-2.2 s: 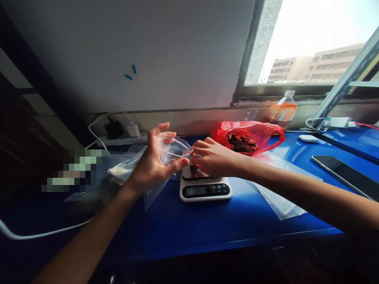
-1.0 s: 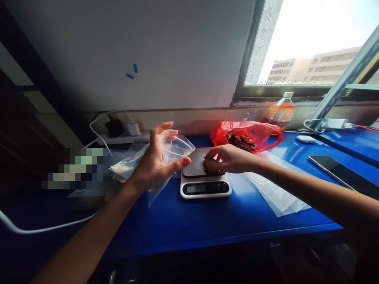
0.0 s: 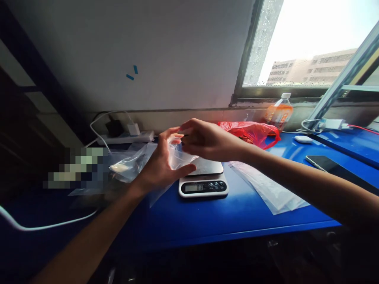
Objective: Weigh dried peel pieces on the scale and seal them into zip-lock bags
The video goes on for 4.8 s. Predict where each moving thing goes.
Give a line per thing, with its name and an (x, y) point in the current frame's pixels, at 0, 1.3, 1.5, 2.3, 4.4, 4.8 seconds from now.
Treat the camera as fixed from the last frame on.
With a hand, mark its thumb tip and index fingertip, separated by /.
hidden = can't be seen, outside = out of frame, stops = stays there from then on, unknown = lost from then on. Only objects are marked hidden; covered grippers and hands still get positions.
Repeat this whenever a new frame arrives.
clear zip-lock bag: (172, 167) (197, 182) (193, 181) (192, 178) (135, 149) (137, 158)
dark dried peel pieces: (185, 142) (198, 194) (195, 194) (193, 192) (132, 158) hidden
left hand: (196, 170)/(179, 129) (180, 149)/(176, 143) (179, 148)/(169, 142) (178, 143)/(176, 141) (132, 99)/(119, 98) (158, 156)/(158, 153)
right hand: (184, 146)/(181, 134) (216, 153)/(219, 143) (206, 151)/(207, 138) (182, 146)/(170, 132) (247, 141)/(242, 143) (233, 139)/(232, 141)

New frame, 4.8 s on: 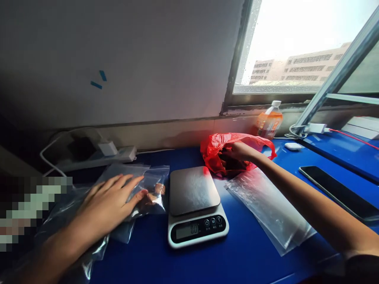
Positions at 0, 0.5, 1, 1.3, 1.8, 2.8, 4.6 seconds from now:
curled brown and orange peel piece: hidden hidden hidden (213, 177) (191, 182) stops
left hand: (143, 186)/(143, 177) (140, 186)/(142, 177) (140, 187)/(141, 176) (142, 190)/(144, 178) (141, 194)/(143, 180) (141, 194)/(145, 181) (142, 197)/(145, 184)
right hand: (228, 152)/(227, 154) (239, 153)/(229, 152) unknown

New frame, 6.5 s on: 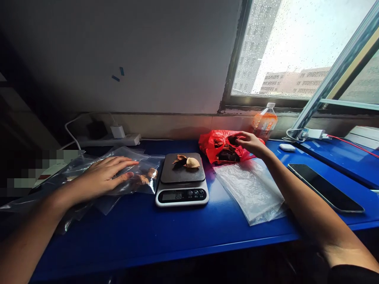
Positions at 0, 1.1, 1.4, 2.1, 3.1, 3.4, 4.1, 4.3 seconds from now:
small dark brown peel piece: hidden hidden hidden hidden hidden hidden (230, 141) (236, 129)

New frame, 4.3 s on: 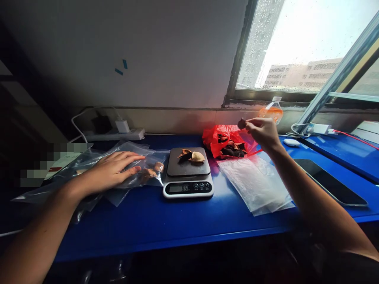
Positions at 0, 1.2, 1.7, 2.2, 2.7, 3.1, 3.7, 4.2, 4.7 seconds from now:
small dark brown peel piece: (242, 124) (188, 167) stops
clear zip-lock bag: hidden (256, 186) (256, 186) (253, 186) (256, 192) (192, 228) (190, 230) (193, 229) (158, 154)
left hand: (139, 166)/(144, 159) (158, 153)/(161, 145) (152, 160)/(155, 154) (153, 162)/(157, 157) (155, 156)/(159, 153) (189, 192)/(198, 178) (185, 200)/(190, 205) (173, 209)/(183, 206) (165, 148)/(155, 119)
right hand: (242, 125)/(238, 127) (242, 138)/(236, 144) (238, 162)/(240, 168) (234, 163)/(231, 162) (232, 160)/(235, 164) (203, 193)/(202, 195) (202, 207)/(196, 206) (204, 198)/(199, 202) (185, 154)/(185, 158)

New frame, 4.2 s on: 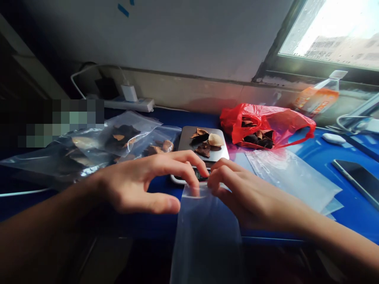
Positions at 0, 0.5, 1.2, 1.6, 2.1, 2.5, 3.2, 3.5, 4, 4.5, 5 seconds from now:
curled brown and orange peel piece: (199, 136) (199, 136) (199, 136) (199, 136) (198, 137) (204, 139) (181, 137) (165, 150) (175, 144) (173, 149) (181, 201)
pale rounded peel piece: (215, 140) (215, 139) (214, 139) (214, 131) (160, 136) (162, 145) (160, 151) (160, 154) (159, 159) (168, 187) (172, 196)
small dark brown peel piece: (203, 150) (203, 150) (203, 150) (203, 150) (203, 150) (200, 151) (189, 158) (183, 163) (166, 174) (170, 172) (178, 169)
clear zip-lock bag: (207, 235) (169, 127) (156, 138) (160, 138) (153, 137) (159, 141) (156, 144) (155, 142) (157, 154) (160, 161) (167, 173)
left hand: (182, 204)/(196, 202) (178, 120)/(164, 77) (177, 151)/(169, 96) (184, 160)/(177, 104) (181, 151)/(166, 92) (185, 157)/(175, 107) (192, 163)/(186, 116) (189, 152)/(178, 107) (150, 103)/(144, 82) (152, 114)/(152, 123) (162, 123)/(160, 128)
right hand: (220, 192)/(215, 197) (203, 133)/(203, 138) (212, 142)/(210, 135) (209, 138)/(208, 125) (202, 145)/(195, 131) (206, 146)/(202, 138) (180, 145)/(188, 157) (179, 146)/(179, 140) (197, 133)/(203, 137) (199, 144)/(196, 131) (183, 129)/(182, 107)

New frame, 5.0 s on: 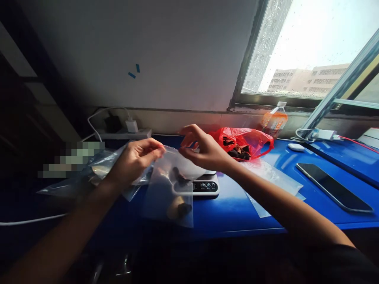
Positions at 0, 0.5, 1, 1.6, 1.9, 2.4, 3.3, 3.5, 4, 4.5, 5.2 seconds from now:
curled brown and orange peel piece: (183, 209) (190, 216) (176, 185) (164, 165) (164, 165) hidden hidden hidden hidden hidden hidden
pale rounded peel piece: (175, 208) (182, 215) (169, 186) (144, 156) hidden hidden hidden hidden hidden hidden hidden
small dark brown peel piece: (179, 178) (182, 185) (168, 170) hidden hidden hidden hidden hidden hidden hidden hidden
clear zip-lock bag: (171, 186) (178, 195) (165, 164) (152, 163) stops
large tan lobed peel piece: hidden hidden hidden hidden hidden hidden (247, 121) (196, 141) (191, 163) stops
small dark brown peel piece: hidden hidden hidden hidden hidden hidden (244, 134) (232, 139) (203, 152) stops
left hand: (166, 149)/(164, 152) (175, 153)/(173, 158) (143, 139)/(141, 135) (143, 129)/(141, 116) (153, 152)/(160, 148) (157, 156)/(162, 152) (154, 156)/(163, 153) (154, 156)/(164, 153) (156, 156)/(164, 154) (160, 151)/(164, 149) (164, 156)/(168, 155)
right hand: (181, 152)/(179, 137) (179, 158)/(169, 145) (207, 156)/(205, 155) (236, 146)/(234, 147) (247, 136)/(242, 135) (244, 147)/(246, 149) (244, 128)/(245, 128) (206, 147)/(202, 149) (211, 155)/(203, 155) (244, 138)/(245, 141) (241, 140)/(246, 141)

